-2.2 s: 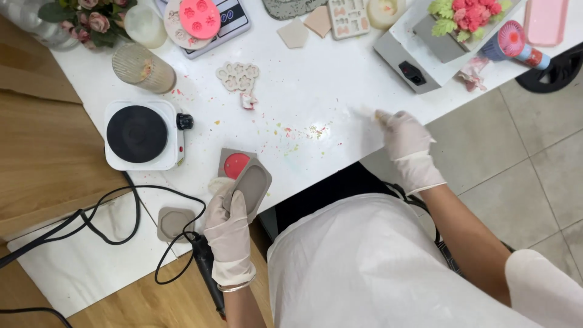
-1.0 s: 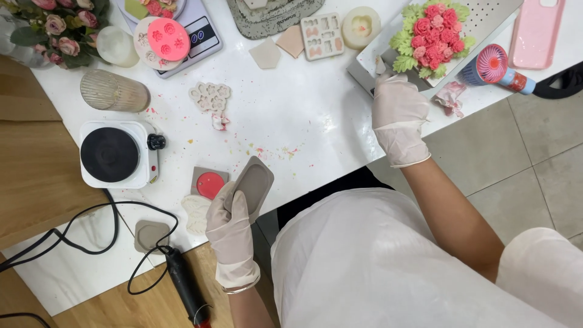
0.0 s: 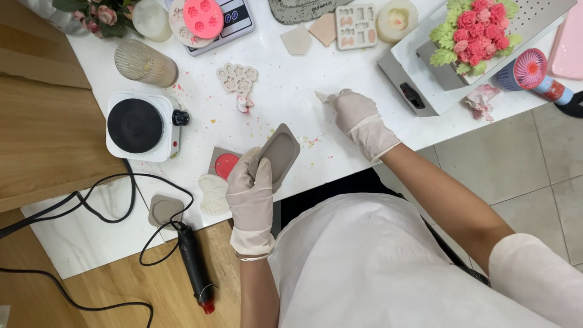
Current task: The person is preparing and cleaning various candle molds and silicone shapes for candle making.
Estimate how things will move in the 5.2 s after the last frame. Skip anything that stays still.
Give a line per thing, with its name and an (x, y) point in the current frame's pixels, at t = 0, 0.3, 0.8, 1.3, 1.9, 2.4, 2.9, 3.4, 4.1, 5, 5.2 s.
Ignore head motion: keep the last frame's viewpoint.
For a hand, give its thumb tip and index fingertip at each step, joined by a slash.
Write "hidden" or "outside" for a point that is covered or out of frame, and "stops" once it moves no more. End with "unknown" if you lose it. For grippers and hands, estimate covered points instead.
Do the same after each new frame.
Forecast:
gray oblong silicone mold: (276, 157) (261, 170) (241, 182) (242, 179) (242, 171) (293, 107) outside outside stops
yellow-handled scraper tool: (326, 98) (323, 83) (342, 81) (381, 101) (305, 140) (329, 133) (377, 129) (381, 120) (384, 114) (395, 88) (349, 97)
rectangular bow-pattern mold: (356, 26) (356, 26) (356, 26) (356, 26) (356, 26) (356, 26) (356, 26) (356, 26) outside outside outside
round cream silicone mold: (397, 20) (397, 20) (397, 20) (397, 20) (397, 20) (397, 20) (397, 20) (397, 20) (397, 20) (358, 51) (325, 86)
left hand: (264, 164)/(260, 152) (248, 179)/(244, 167) (227, 189)/(224, 176) (227, 185)/(225, 172) (230, 179)/(228, 166) (277, 113)/(269, 109) outside outside outside (350, 51)/(330, 46) (327, 91)/(317, 80)
right hand: (350, 102)/(343, 95) (346, 88)/(341, 81) (346, 102)/(337, 92) (382, 115)/(383, 108) (324, 135)/(321, 124) (349, 141)/(339, 133) (385, 138)/(377, 124) (400, 129)/(385, 115) (403, 122)/(388, 108) (395, 99)/(385, 80) (357, 102)/(346, 86)

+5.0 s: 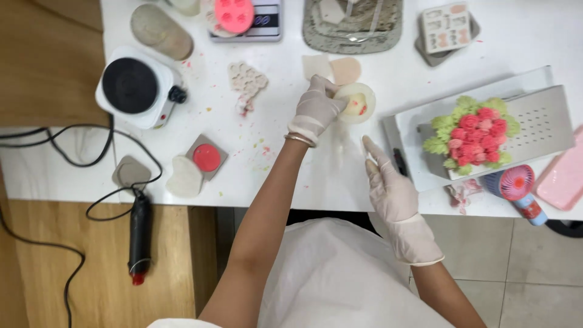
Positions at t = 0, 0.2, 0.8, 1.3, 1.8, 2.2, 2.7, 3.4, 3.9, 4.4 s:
yellow-handled scraper tool: (368, 157) (319, 150) (208, 171) (156, 96) (163, 25) (103, 2) (90, 4) (115, 13) (114, 9) (109, 8)
round cream silicone mold: (355, 103) (309, 125) (221, 152) (115, 5) (125, 15) (122, 7) (114, 3) (122, 12) (129, 10) (122, 11)
left hand: (345, 101)/(331, 87) (303, 135)/(301, 118) (203, 165)/(209, 149) (116, 20)/(104, 10) (109, 27)/outside (106, 10)/(104, 4) (97, 9)/outside (110, 17)/(104, 5) (115, 13)/(114, 3) (111, 17)/(107, 2)
right hand: (363, 167)/(363, 145) (324, 159)/(320, 138) (219, 180)/(208, 164) (160, 105)/(151, 82) (164, 34)/(163, 13) (108, 5)/outside (104, 10)/outside (116, 12)/(131, 6) (119, 10)/(128, 5) (106, 6)/(132, 6)

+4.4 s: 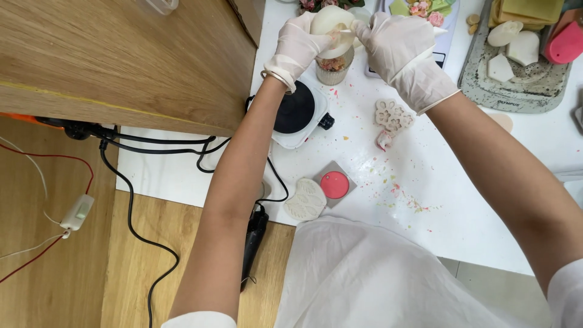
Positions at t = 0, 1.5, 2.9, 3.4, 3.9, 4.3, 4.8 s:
yellow-handled scraper tool: (352, 32) (383, 38) (372, 10) (398, 59) (424, 71) (456, 210) (514, 195)
round cream silicone mold: (332, 31) (346, 40) (341, 24) (320, 28) (339, 10) (427, 121) (571, 138)
left hand: (334, 36)/(331, 21) (324, 19)/(326, 18) (358, 39)/(337, 9) (327, 29)/(327, 8) (344, 20)/outside (439, 114)/(425, 105) (581, 131)/(575, 114)
right hand: (356, 30)/(374, 35) (359, 8)/(361, 26) (352, 10)/(354, 6) (369, 5)/(360, 11) (406, 30)/(406, 17) (451, 216)/(451, 204) (512, 202)/(520, 190)

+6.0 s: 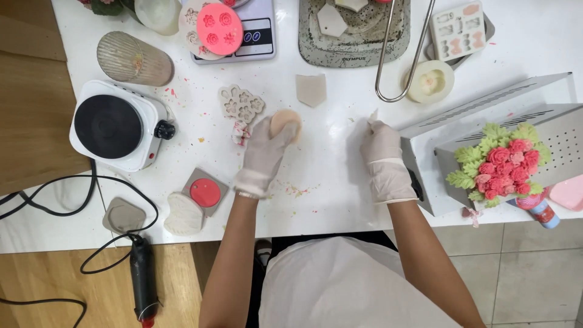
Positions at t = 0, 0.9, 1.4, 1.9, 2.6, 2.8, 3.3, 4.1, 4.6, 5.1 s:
yellow-handled scraper tool: (373, 121) (320, 152) (321, 126) (288, 120) (293, 130) (285, 179) (316, 147) (350, 118) (307, 130) (330, 146)
peach arch-shaped wax piece: (285, 125) (305, 96) (172, 191) (180, 231) (168, 252) (165, 251) (176, 243) (176, 241) (186, 242) (192, 229)
off-white pentagon wax piece: (311, 89) (283, 69) (191, 190) (199, 231) (187, 250) (185, 251) (195, 245) (195, 243) (205, 244) (214, 232)
left hand: (295, 128)/(283, 123) (306, 100)/(296, 96) (167, 188)/(178, 179) (175, 231)/(184, 221) (164, 252)/(172, 239) (160, 252)/(166, 239) (171, 246)/(179, 235) (172, 242)/(177, 230) (185, 244)/(191, 232) (193, 229)/(198, 217)
right hand: (370, 132)/(370, 129) (334, 148)/(334, 143) (322, 130)/(322, 129) (286, 136)/(292, 133) (298, 145)/(284, 133) (292, 178)/(295, 173) (320, 154)/(327, 149) (341, 130)/(344, 124) (311, 144)/(306, 129) (333, 154)/(341, 153)

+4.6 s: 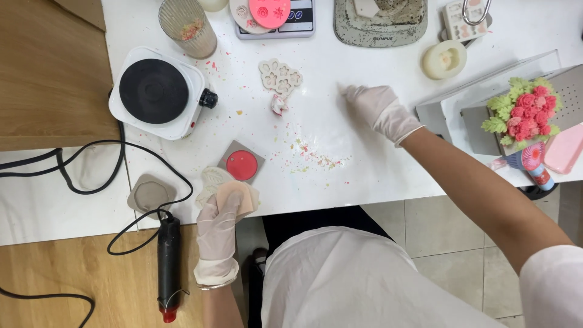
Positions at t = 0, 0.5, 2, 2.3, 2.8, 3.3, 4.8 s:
yellow-handled scraper tool: (344, 91) (365, 106) (375, 146) (347, 119) (323, 127) (323, 136) hidden
peach arch-shaped wax piece: (234, 197) (241, 181) (368, 72) stops
off-white pentagon wax piece: (251, 201) (261, 189) (353, 83) stops
white flower-pattern silicone mold: (280, 77) (280, 77) (290, 82) (295, 85) (306, 126) (306, 136) (302, 121)
left hand: (236, 195)/(238, 187) (246, 178)/(245, 171) (292, 87)/(263, 68) (301, 84)/(294, 75) (310, 130)/(310, 113) (311, 140)/(312, 126) (296, 126)/(295, 112)
right hand: (349, 103)/(341, 92) (369, 113)/(373, 115) (380, 154)/(378, 138) (350, 124)/(342, 107) (325, 132)/(317, 117) (322, 136)/(315, 123) (316, 152)/(310, 141)

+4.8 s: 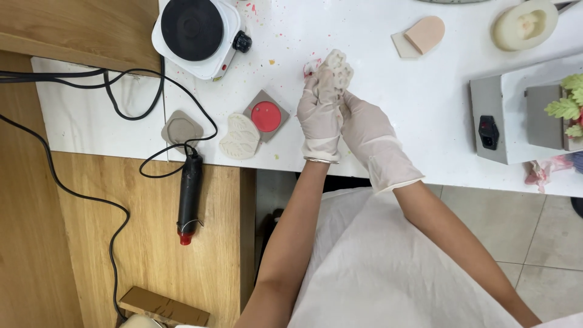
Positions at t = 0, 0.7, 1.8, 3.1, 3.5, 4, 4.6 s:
yellow-handled scraper tool: hidden (355, 90) (370, 101) (426, 93) (409, 78) (410, 75) (402, 30)
white flower-pattern silicone mold: (335, 71) (346, 74) (357, 79) (368, 67) (370, 5) (387, 15) outside
left hand: (328, 75)/(332, 61) (334, 75)/(340, 67) (346, 73)/(352, 74) (356, 80)/(362, 69) (364, 9)/outside (375, 35)/(383, 23) outside
right hand: (346, 109)/(344, 98) (361, 92)/(359, 95) (377, 108)/(368, 92) (422, 101)/(422, 100) (407, 82)/(410, 80) (413, 83)/(412, 81) (407, 37)/(406, 27)

